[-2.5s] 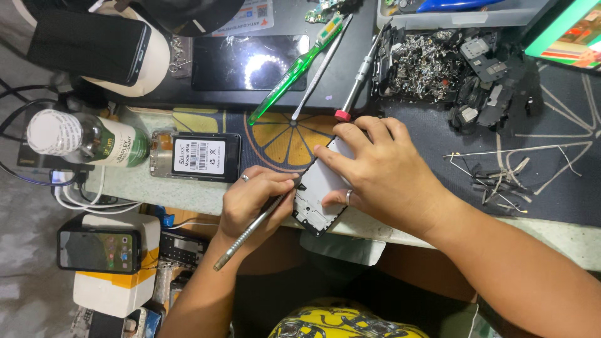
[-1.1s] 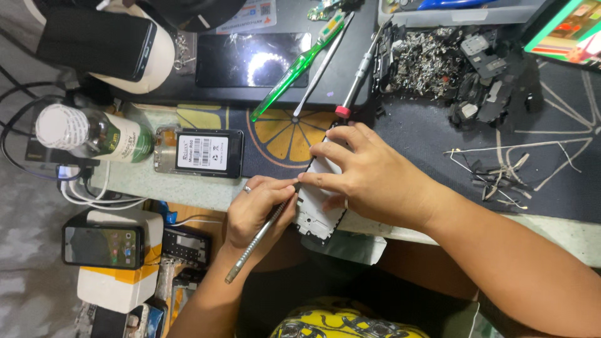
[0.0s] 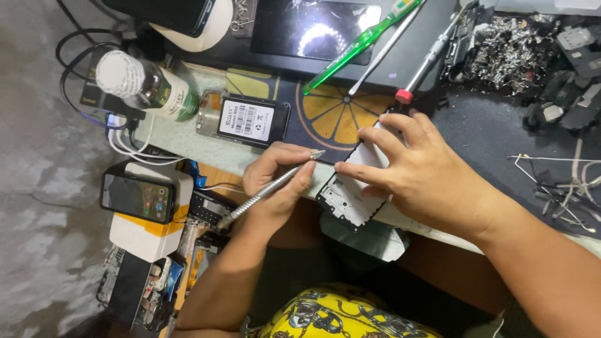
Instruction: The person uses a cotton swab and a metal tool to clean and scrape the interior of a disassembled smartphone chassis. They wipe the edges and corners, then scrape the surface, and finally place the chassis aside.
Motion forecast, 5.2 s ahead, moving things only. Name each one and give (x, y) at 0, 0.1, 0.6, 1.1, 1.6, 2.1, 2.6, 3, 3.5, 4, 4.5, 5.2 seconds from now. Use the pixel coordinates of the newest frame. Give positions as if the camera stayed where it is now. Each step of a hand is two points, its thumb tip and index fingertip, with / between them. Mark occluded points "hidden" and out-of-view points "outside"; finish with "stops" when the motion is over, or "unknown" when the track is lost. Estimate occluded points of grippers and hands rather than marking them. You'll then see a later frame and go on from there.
silver metal precision knife: (271, 190) (274, 191) (295, 221) (296, 221) (302, 226) (314, 221) (302, 229) (303, 229) (302, 231) (303, 231) (303, 230) (307, 225)
left hand: (311, 165)/(304, 156) (313, 167)/(307, 158) (325, 192)/(328, 181) (324, 193)/(330, 183) (326, 197)/(334, 183) (331, 191)/(339, 175) (327, 199)/(334, 184) (326, 197)/(335, 183) (328, 197)/(335, 184) (327, 197)/(336, 184) (328, 195)/(336, 184) (330, 191)/(338, 181)
right hand: (389, 182)/(342, 165) (385, 182)/(340, 162) (364, 192)/(355, 145) (367, 192)/(357, 143) stops

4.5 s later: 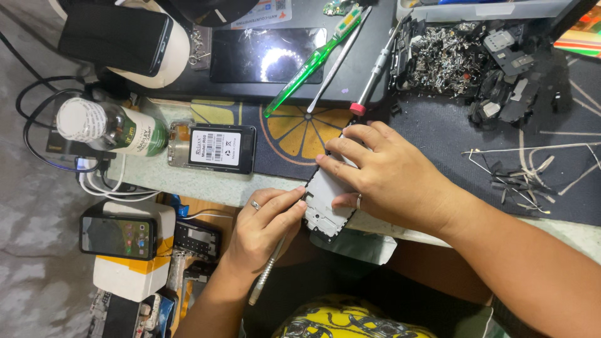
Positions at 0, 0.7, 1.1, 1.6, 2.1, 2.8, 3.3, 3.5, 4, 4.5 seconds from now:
silver metal precision knife: (277, 251) (281, 245) (281, 244) (278, 247) (280, 247) (280, 248) (279, 244) (278, 247) (280, 241) (283, 238)
left hand: (299, 212)/(303, 201) (301, 209)/(305, 198) (303, 207)/(306, 196) (301, 209)/(303, 199) (301, 210)/(303, 199) (302, 210)/(305, 200) (303, 210)/(305, 199) (303, 208)/(306, 197) (305, 205)/(305, 195) (307, 202)/(308, 193)

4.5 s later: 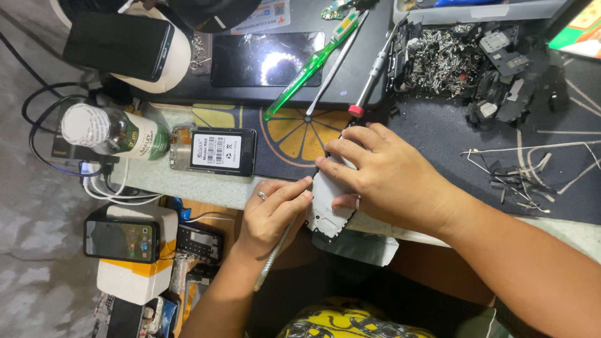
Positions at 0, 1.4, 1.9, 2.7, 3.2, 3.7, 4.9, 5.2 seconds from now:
silver metal precision knife: (283, 238) (274, 235) (278, 233) (288, 224) (298, 217) (300, 208) (310, 184) (308, 176)
left hand: (307, 201)/(308, 192) (305, 194)/(301, 191) (305, 195)/(300, 189) (311, 187)/(306, 182) (314, 184)/(313, 175) (319, 173)/(316, 167) (330, 149)/(326, 145) (330, 143)/(327, 140)
right hand: (334, 207)/(320, 161) (333, 206)/(320, 161) (336, 207)/(319, 163) (335, 211)/(317, 164) (339, 207)/(340, 146) (342, 214)/(329, 151) (345, 217)/(337, 139) (346, 215)/(339, 138)

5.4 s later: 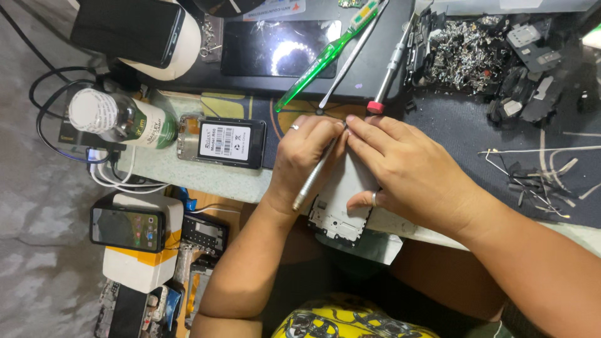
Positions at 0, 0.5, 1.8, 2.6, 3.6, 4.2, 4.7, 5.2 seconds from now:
smartphone chassis with silver plate and black rim: (347, 181) (349, 181) (352, 189) (351, 190) (360, 187) (380, 180) stops
silver metal precision knife: (319, 166) (319, 167) (290, 172) (282, 172) (295, 179) (298, 183) (300, 187) (313, 193)
left hand: (343, 134)/(340, 132) (340, 136)/(340, 129) (324, 150)/(322, 137) (312, 151)/(313, 139) (327, 153)/(330, 142) (324, 153)/(326, 144) (324, 162)/(327, 148) (329, 170)/(335, 148)
right hand: (355, 211)/(350, 132) (354, 210)/(349, 146) (363, 212)/(338, 157) (334, 232)/(324, 164) (351, 230)/(333, 170) (366, 214)/(337, 166) (376, 214)/(344, 172) (385, 219)/(354, 186)

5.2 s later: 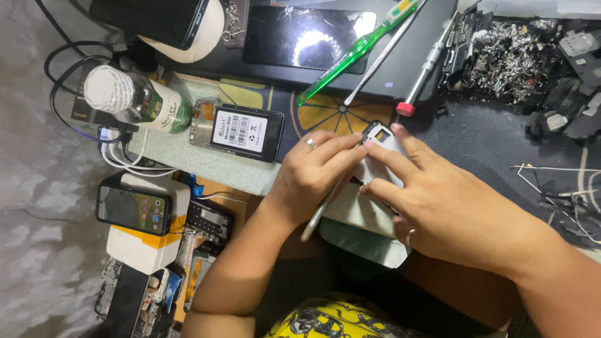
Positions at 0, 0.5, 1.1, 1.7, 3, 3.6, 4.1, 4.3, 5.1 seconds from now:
silver metal precision knife: (332, 192) (338, 182) (333, 191) (334, 181) (331, 181) (332, 182) (308, 177) (338, 165) (337, 164)
left hand: (352, 169)/(362, 146) (358, 161)/(368, 142) (355, 164)/(365, 144) (360, 157)/(365, 143) (356, 162)/(364, 148) (355, 164)/(363, 148) (351, 145)/(349, 129) (361, 151)/(361, 134) (349, 142)/(354, 133)
right hand: (405, 225)/(376, 188) (409, 226)/(380, 196) (411, 223)/(381, 196) (411, 225)/(380, 196) (407, 224)/(377, 196) (409, 224)/(380, 198) (412, 227)/(379, 198) (411, 235)/(374, 209) (410, 228)/(370, 212)

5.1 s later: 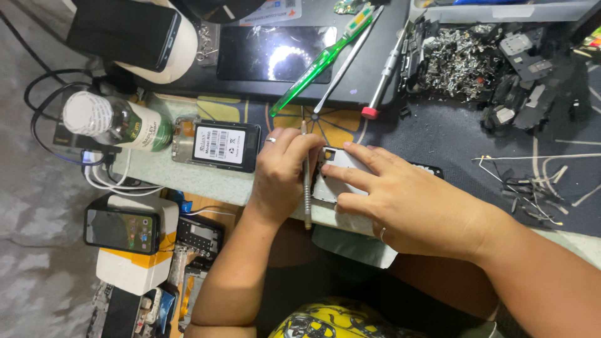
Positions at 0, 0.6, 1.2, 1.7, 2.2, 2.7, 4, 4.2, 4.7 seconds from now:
smartphone chassis with silver plate and black rim: (377, 185) (376, 184) (376, 185) (370, 187) (379, 174) (378, 171) (366, 180) (366, 179) (371, 180)
silver metal precision knife: (306, 169) (299, 169) (303, 170) (268, 166) (301, 170) (285, 168) (261, 216) (262, 215) (319, 189)
left hand: (316, 149)/(318, 139) (319, 150)/(315, 142) (312, 150)/(313, 142) (285, 144)/(282, 137) (307, 151)/(309, 146) (304, 144)/(304, 128) (292, 189)/(286, 182) (296, 188)/(289, 182) (350, 171)/(348, 163)
right hand: (379, 224)/(339, 212) (381, 226)/(341, 210) (379, 224)/(341, 208) (374, 224)/(340, 212) (381, 215)/(339, 194) (368, 213)/(336, 187) (362, 227)/(328, 201) (360, 226)/(327, 202) (359, 229)/(341, 215)

